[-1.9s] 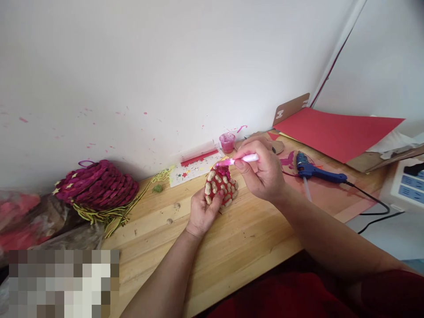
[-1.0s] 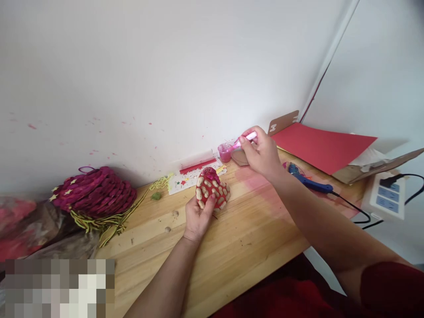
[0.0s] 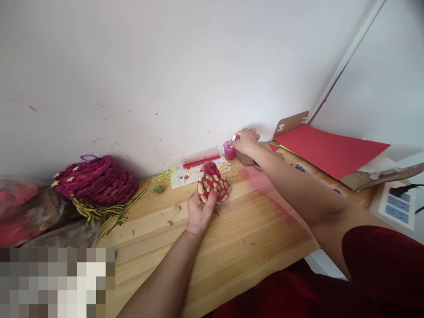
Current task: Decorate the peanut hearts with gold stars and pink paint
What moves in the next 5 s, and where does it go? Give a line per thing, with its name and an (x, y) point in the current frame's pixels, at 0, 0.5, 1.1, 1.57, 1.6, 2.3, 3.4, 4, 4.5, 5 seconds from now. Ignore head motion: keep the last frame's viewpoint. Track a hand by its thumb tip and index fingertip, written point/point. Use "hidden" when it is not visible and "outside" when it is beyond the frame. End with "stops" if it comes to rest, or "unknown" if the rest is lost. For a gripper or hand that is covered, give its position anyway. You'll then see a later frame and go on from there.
red peanut-covered heart: (213, 182) (215, 181) (217, 185) (216, 186) (216, 186) (219, 188) (221, 192) stops
white and pink paintbrush: (233, 139) (245, 150) (232, 170) stops
left hand: (217, 188)/(215, 189) (218, 190)/(219, 188) (219, 192)/(218, 196) (219, 192)/(219, 196) (219, 192)/(219, 196) (224, 194)/(221, 198) (225, 194)/(223, 194) (222, 193)/(221, 189) stops
right hand: (227, 143)/(233, 144) (248, 141)/(248, 147) (229, 170)/(230, 170) (229, 171)/(230, 171) (230, 172)/(230, 171) (232, 169)/(232, 170) (228, 171)/(228, 171) stops

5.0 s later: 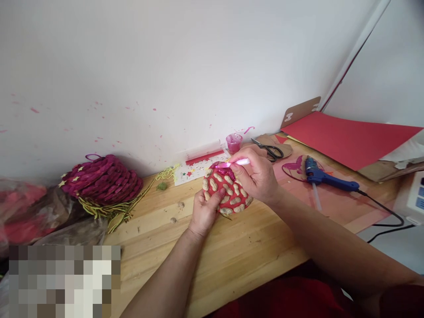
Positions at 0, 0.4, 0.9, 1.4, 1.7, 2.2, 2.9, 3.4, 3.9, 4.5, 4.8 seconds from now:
white and pink paintbrush: (234, 163) (232, 165) (237, 159) (235, 161) (233, 162) (236, 161) stops
left hand: (227, 188)/(225, 187) (227, 188)/(224, 185) (227, 188)/(223, 186) (226, 189)/(215, 199) (226, 189)/(214, 199) (227, 189)/(214, 200) (225, 189)/(213, 201) (229, 190)/(219, 195) (228, 189)/(221, 193) (229, 189)/(226, 188) (228, 189)/(226, 186)
right hand: (233, 163)/(231, 164) (230, 165)/(230, 166) (235, 160)/(234, 160) (234, 160)/(233, 162) (233, 161)/(232, 162) (235, 160)/(234, 161) (238, 156)/(238, 157) (238, 156)/(237, 157) (239, 155)/(238, 156) (241, 154)/(240, 155) (239, 158)/(238, 159)

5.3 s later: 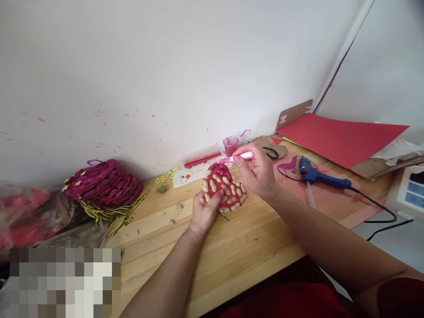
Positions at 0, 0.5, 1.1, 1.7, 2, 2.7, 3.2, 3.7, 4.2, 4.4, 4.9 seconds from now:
red peanut-covered heart: (223, 188) (223, 188) (223, 188) (223, 188) (223, 188) (221, 182) (218, 183) (218, 182) stops
white and pink paintbrush: (235, 158) (233, 161) (235, 158) (239, 155) (238, 157) (239, 156) (235, 162) (235, 165) (234, 172) (236, 168) (236, 172)
left hand: (224, 190)/(223, 189) (224, 190)/(223, 190) (225, 190)/(223, 187) (223, 189)/(222, 189) (224, 190)/(222, 189) (228, 190)/(226, 185) (223, 189)/(224, 186) (220, 190)/(218, 201) (219, 189)/(216, 200) (218, 189)/(216, 199) (217, 190)/(217, 188)
right hand: (234, 157)/(233, 158) (235, 158)/(234, 158) (237, 155)/(236, 156) (241, 151)/(240, 153) (239, 153)/(238, 154) (241, 154)/(240, 153) (237, 161)/(236, 159) (237, 165)/(235, 165) (234, 171)/(233, 171) stops

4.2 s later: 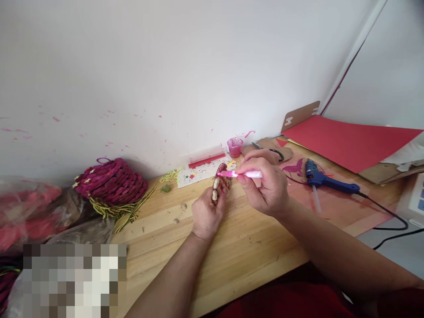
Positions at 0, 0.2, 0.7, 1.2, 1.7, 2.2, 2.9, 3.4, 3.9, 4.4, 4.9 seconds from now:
white and pink paintbrush: (240, 174) (242, 170) (241, 174) (241, 170) (245, 163) (245, 159) (239, 163) (246, 157) (244, 161) (246, 162) (250, 158)
left hand: (223, 190)/(219, 201) (222, 190)/(220, 199) (220, 190)/(221, 189) (220, 190)/(220, 190) (220, 190)/(221, 191) (220, 188)/(217, 197) (220, 188)/(219, 197) (219, 187)/(217, 196) (218, 188)/(217, 190) (215, 188)/(215, 182) (215, 189)/(215, 180)
right hand: (239, 173)/(238, 173) (239, 171)/(240, 171) (239, 173)/(239, 174) (241, 169)/(240, 170) (245, 162)/(245, 162) (246, 157)/(245, 156) (242, 162)/(240, 162) (248, 156)/(246, 156) (248, 158)/(245, 157) (246, 161)/(245, 160) (250, 156)/(249, 157)

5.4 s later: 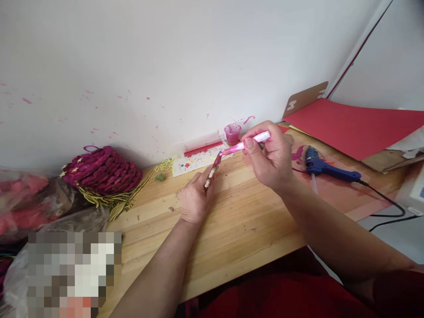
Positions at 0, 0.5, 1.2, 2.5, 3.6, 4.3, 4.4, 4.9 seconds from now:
white and pink paintbrush: (245, 144) (247, 137) (242, 141) (235, 145) (243, 139) (242, 142) (243, 140) (241, 145)
left hand: (211, 178)/(212, 170) (212, 177)/(212, 172) (213, 176)/(212, 173) (222, 179)/(223, 180) (222, 179)/(221, 180) stops

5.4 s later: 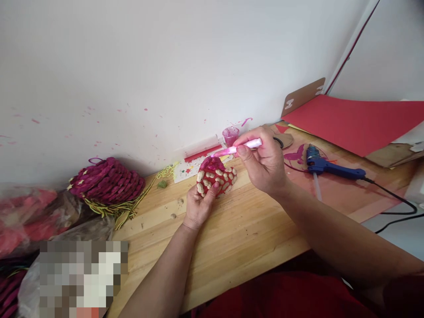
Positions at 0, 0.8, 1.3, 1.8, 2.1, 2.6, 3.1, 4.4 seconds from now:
red peanut-covered heart: (215, 178) (216, 177) (209, 174) (210, 175) (214, 177) (215, 180) (215, 179) (204, 170)
white and pink paintbrush: (237, 148) (238, 150) (238, 151) (236, 152) (236, 150) (231, 156) (228, 158) (233, 123)
left hand: (220, 183)/(220, 185) (220, 184)/(220, 186) (212, 182)/(212, 183) (212, 182)/(211, 185) (216, 183)/(217, 187) (220, 186)/(218, 193) (221, 185)/(218, 189) (212, 177)/(205, 180)
right hand: (238, 147)/(236, 148) (235, 151)/(236, 149) (239, 150)/(237, 149) (235, 151)/(234, 151) (236, 149)/(236, 149) (229, 155)/(229, 157) (226, 158)/(226, 160) (227, 127)/(231, 128)

